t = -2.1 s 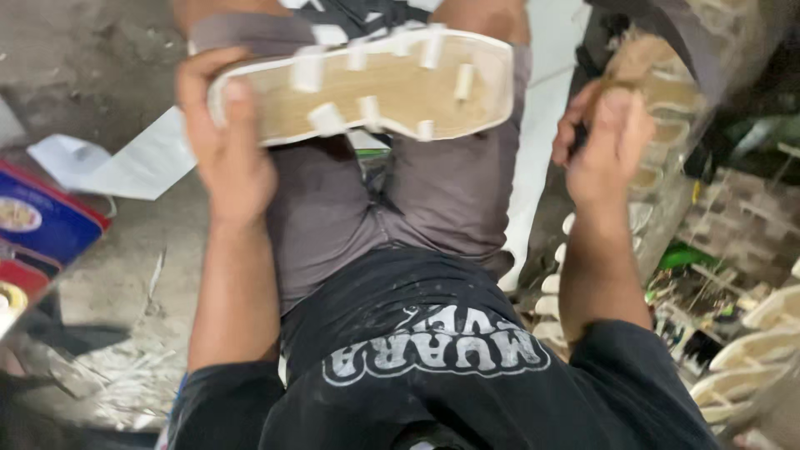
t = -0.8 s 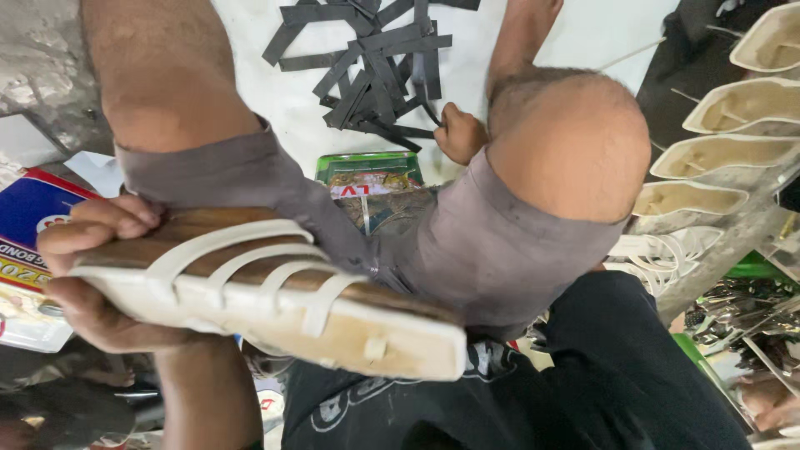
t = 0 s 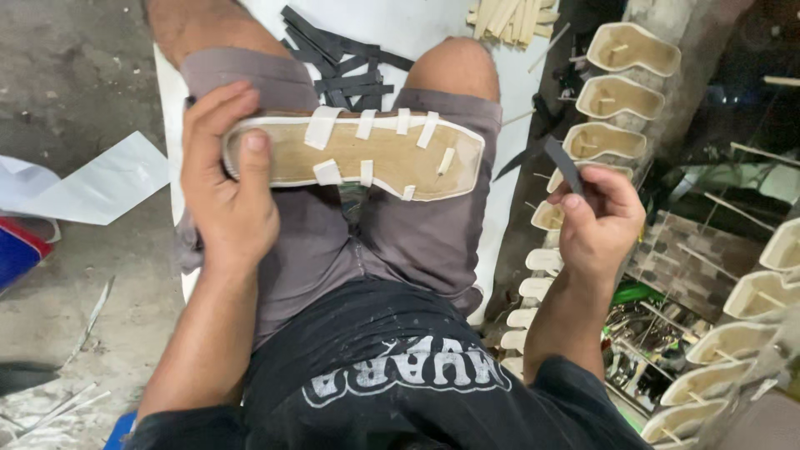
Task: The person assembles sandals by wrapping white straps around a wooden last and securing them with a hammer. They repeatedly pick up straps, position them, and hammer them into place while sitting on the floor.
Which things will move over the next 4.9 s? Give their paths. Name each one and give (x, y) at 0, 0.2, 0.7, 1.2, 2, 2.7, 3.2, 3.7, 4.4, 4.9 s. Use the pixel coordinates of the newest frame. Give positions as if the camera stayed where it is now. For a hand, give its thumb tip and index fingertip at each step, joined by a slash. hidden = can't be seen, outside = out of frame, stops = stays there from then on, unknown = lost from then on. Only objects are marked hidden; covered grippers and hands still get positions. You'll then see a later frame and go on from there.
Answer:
white multi-strap sandal: (356, 155) (362, 168) (352, 159) (347, 156) (338, 164) (348, 167) (235, 115) (262, 118) (247, 119) (112, 121)
wooden shoe last: (350, 115) (363, 127) (235, 129) (332, 129) (320, 134) (302, 151) (287, 165) (299, 146) (345, 219) (363, 321)
black reinforcement strip: (565, 166) (515, 172) (523, 131) (384, 163) (342, 160) (402, 168) hidden hidden hidden hidden
black reinforcement strip: (522, 157) (500, 160) (412, 207) (374, 267) (374, 267) hidden hidden hidden hidden hidden
left hand: (264, 132)/(253, 104) (332, 155)/(320, 118) (383, 222)/(392, 187) (280, 140)/(246, 97) (304, 149)/(242, 107) (376, 157)/(433, 109) (146, 142)/(304, 67) (221, 159)/(339, 109) (176, 167)/(313, 93) outside/(193, 81)
right hand: (570, 197)/(585, 173) (527, 201)/(540, 173) (520, 176)/(540, 139) (403, 184)/(410, 151) (365, 161)/(364, 94) (437, 205)/(475, 165) (410, 274)/(429, 204) (350, 252)/(384, 176) (389, 294)/(414, 221) (429, 348)/(406, 300)

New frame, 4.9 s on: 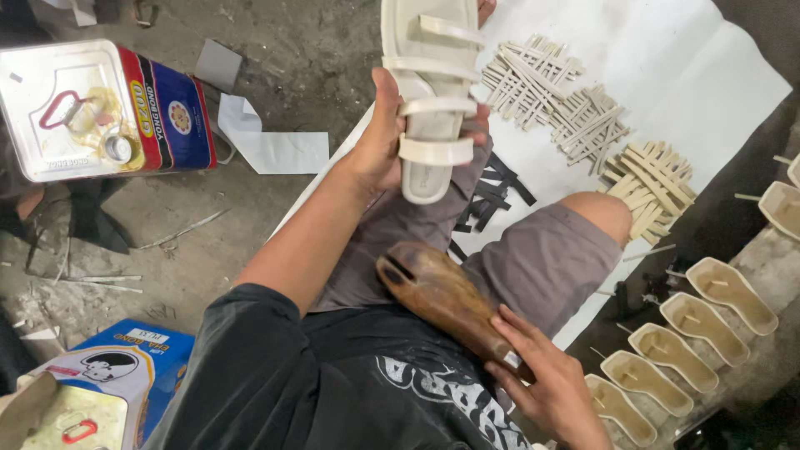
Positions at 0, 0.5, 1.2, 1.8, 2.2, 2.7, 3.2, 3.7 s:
white multi-strap sandal: (429, 87) (623, 201) hidden hidden outside stops
wooden shoe last: (452, 306) (520, 291) (532, 323) (531, 321) (546, 318) (533, 293) (533, 290) (597, 227)
sandal insole with toe strap: (784, 210) hidden hidden hidden hidden (632, 196) (465, 139) (570, 192)
left hand: (372, 78)/(471, 92) (590, 165)/(632, 210) (531, 283)/(530, 257) (527, 281)/(521, 259) (534, 283)/(526, 261) (609, 177)/(687, 190) (456, 118)/(481, 103) (541, 185)/(572, 197)
right hand: (490, 362)/(495, 307) (557, 290)/(561, 262) unknown

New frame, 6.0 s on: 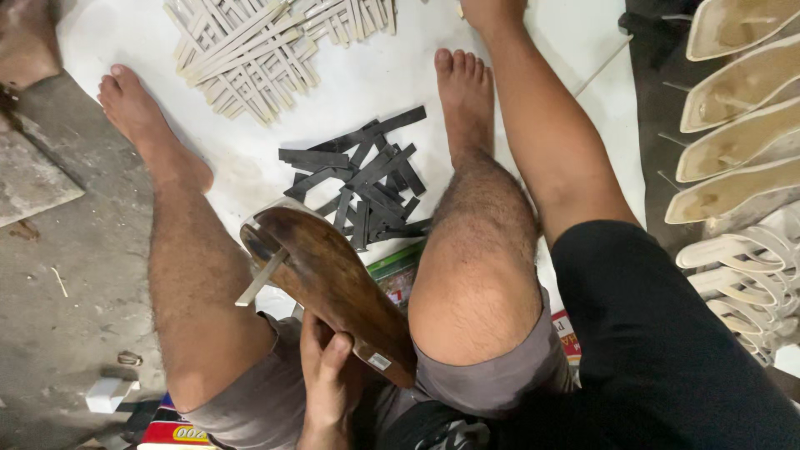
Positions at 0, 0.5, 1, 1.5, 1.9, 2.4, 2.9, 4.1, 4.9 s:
wooden shoe last: (331, 290) (309, 356) outside outside outside (377, 440) outside outside outside
sandal insole with toe strap: (256, 225) (232, 290) (303, 447) (379, 411) (404, 395) (417, 385) outside outside outside
wide white strap: hidden (487, 107) outside outside outside outside outside outside outside
left hand: (335, 342)/(334, 292) (314, 409)/(318, 328) outside/(347, 448) outside/(358, 412) outside/(377, 402) outside/(385, 413) outside outside/(458, 430) outside/(367, 448)
right hand: outside (525, 108)/(529, 111) outside outside/(448, 442) outside/(445, 435) outside outside/(414, 396) outside outside

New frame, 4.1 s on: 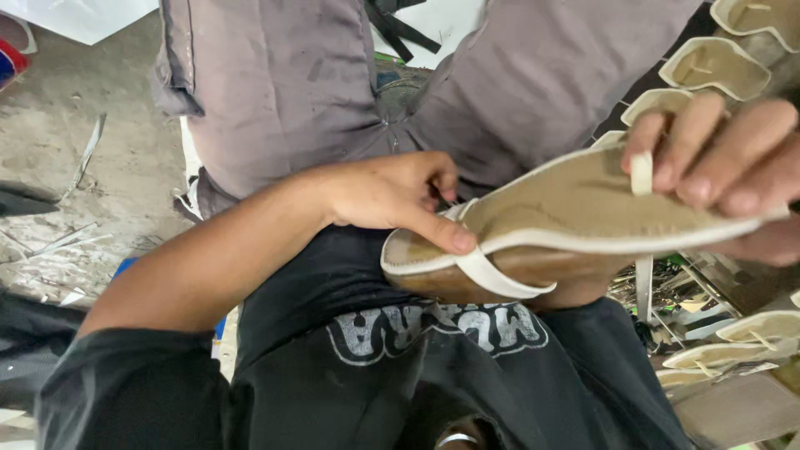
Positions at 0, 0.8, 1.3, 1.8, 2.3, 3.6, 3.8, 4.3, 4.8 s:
wooden shoe last: (525, 273) (520, 126) (518, 138) (513, 137) (512, 167) (533, 213) (521, 213) (526, 192) (521, 195)
sandal insole with toe strap: (575, 212) (521, 2) outside outside (607, 11) (598, 44) (624, 42) (626, 27) outside
wide white strap: (506, 285) (484, 213) (480, 231) (477, 238) (491, 266) (489, 301) (496, 308) (501, 305) (492, 278)
left hand: (456, 250)/(449, 202) (532, 130)/(533, 35) (557, 122)/outside (566, 127)/outside (538, 126)/outside (562, 173)/(532, 50) (599, 186)/(582, 71) (628, 195)/(591, 102) (605, 163)/(599, 67)
right hand: (772, 221)/(739, 207) (632, 169)/(700, 141) (615, 128)/(623, 115) (617, 141)/(623, 128) (616, 158)/(627, 140) (613, 174)/(587, 132) (658, 98)/(582, 51) (591, 53)/(554, 22) (670, 108)/(609, 68)

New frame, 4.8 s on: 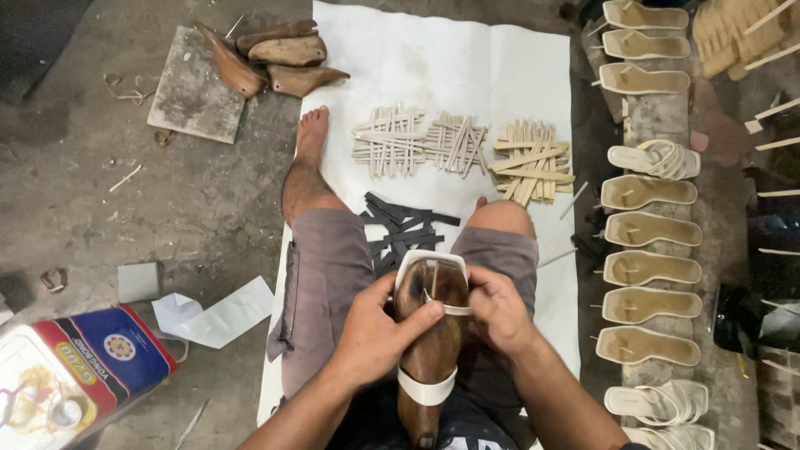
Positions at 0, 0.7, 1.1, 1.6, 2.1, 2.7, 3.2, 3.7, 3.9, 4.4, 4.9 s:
wooden shoe last: (430, 344) (426, 347) (423, 327) (430, 319) (404, 317) (407, 297) (403, 282) (410, 284) (404, 288) (397, 295) (443, 263)
sandal insole with toe strap: (428, 259) (411, 263) (405, 254) (413, 254) (419, 251) (410, 246) (402, 242) (399, 243) (395, 247) (396, 247) (441, 206)
wide white strap: (428, 391) (422, 379) (420, 371) (424, 367) (408, 340) (413, 313) (412, 297) (420, 300) (415, 303) (404, 318) (449, 294)
narrow white strap: hidden hidden hidden hidden hidden hidden hidden hidden hidden (529, 312) (503, 223)
left hand: (438, 307)/(429, 280) (416, 298)/(421, 279) (379, 306)/(450, 330) (392, 294)/(434, 302) (401, 292)/(397, 276) (400, 271)/(393, 271) (397, 261)/(388, 264) (403, 267)/(388, 269) (397, 268)/(382, 271) (396, 270)/(382, 271) (437, 256)/(417, 231)
right hand: (473, 287)/(447, 282) (452, 280)/(445, 256) (452, 269)/(445, 246) (459, 267)/(451, 244) (526, 262)/(523, 236) (496, 297)/(489, 299) (529, 278)/(532, 283) (500, 255)/(505, 262) (520, 272)/(526, 280) (547, 285)/(546, 292) (535, 238)/(537, 241)

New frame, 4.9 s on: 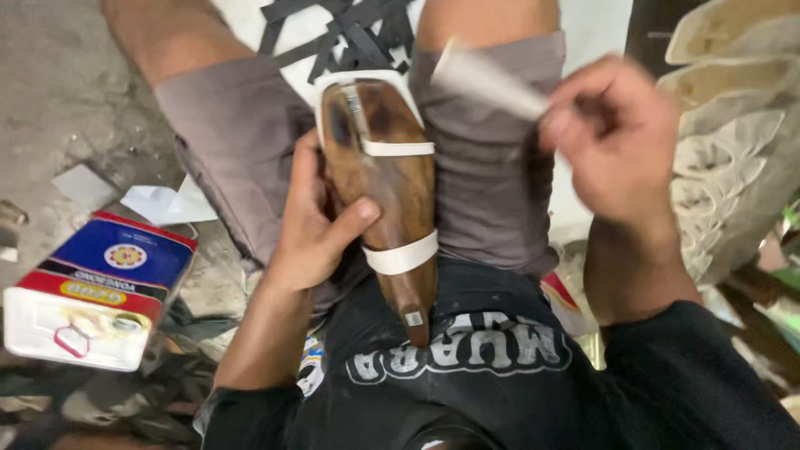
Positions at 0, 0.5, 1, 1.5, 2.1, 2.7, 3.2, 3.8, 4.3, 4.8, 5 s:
wooden shoe last: (388, 200) (367, 292) (375, 343) (388, 337) (401, 332) (392, 345) (382, 357) (358, 277) (347, 274) (332, 331) (311, 399)
sandal insole with toe strap: (362, 81) (301, 211) (345, 274) (363, 277) (375, 273) (366, 285) (358, 303) (298, 219) (315, 167) (309, 247) (297, 357)
wide white strap: (402, 256) (374, 352) (376, 378) (389, 368) (402, 361) (393, 375) (383, 389) (374, 357) (369, 347) (362, 389) (350, 440)
narrow white strap: (490, 85) (366, 258) (426, 259) (430, 264) (439, 264) (423, 285) (423, 301) (367, 278) (353, 275) (347, 336) (367, 395)
left hand: (370, 209)/(337, 134) (334, 281)/(325, 216) (328, 297)/(326, 277) (342, 286)/(338, 278) (356, 279)/(354, 271) (341, 294)/(339, 286) (340, 306)/(317, 277) (369, 311)/(330, 212) (332, 312)/(326, 210) (323, 366)/(326, 258) (320, 422)/(318, 330)
right hand: (552, 117)/(558, 117) (428, 251)/(447, 229) (514, 242)/(527, 216) (508, 250)/(517, 222) (503, 244)/(508, 217) (485, 277)/(488, 233) (485, 282)/(493, 242) (406, 273)/(430, 261) (422, 237)/(421, 233) (412, 281)/(406, 274) (413, 329)/(410, 301)

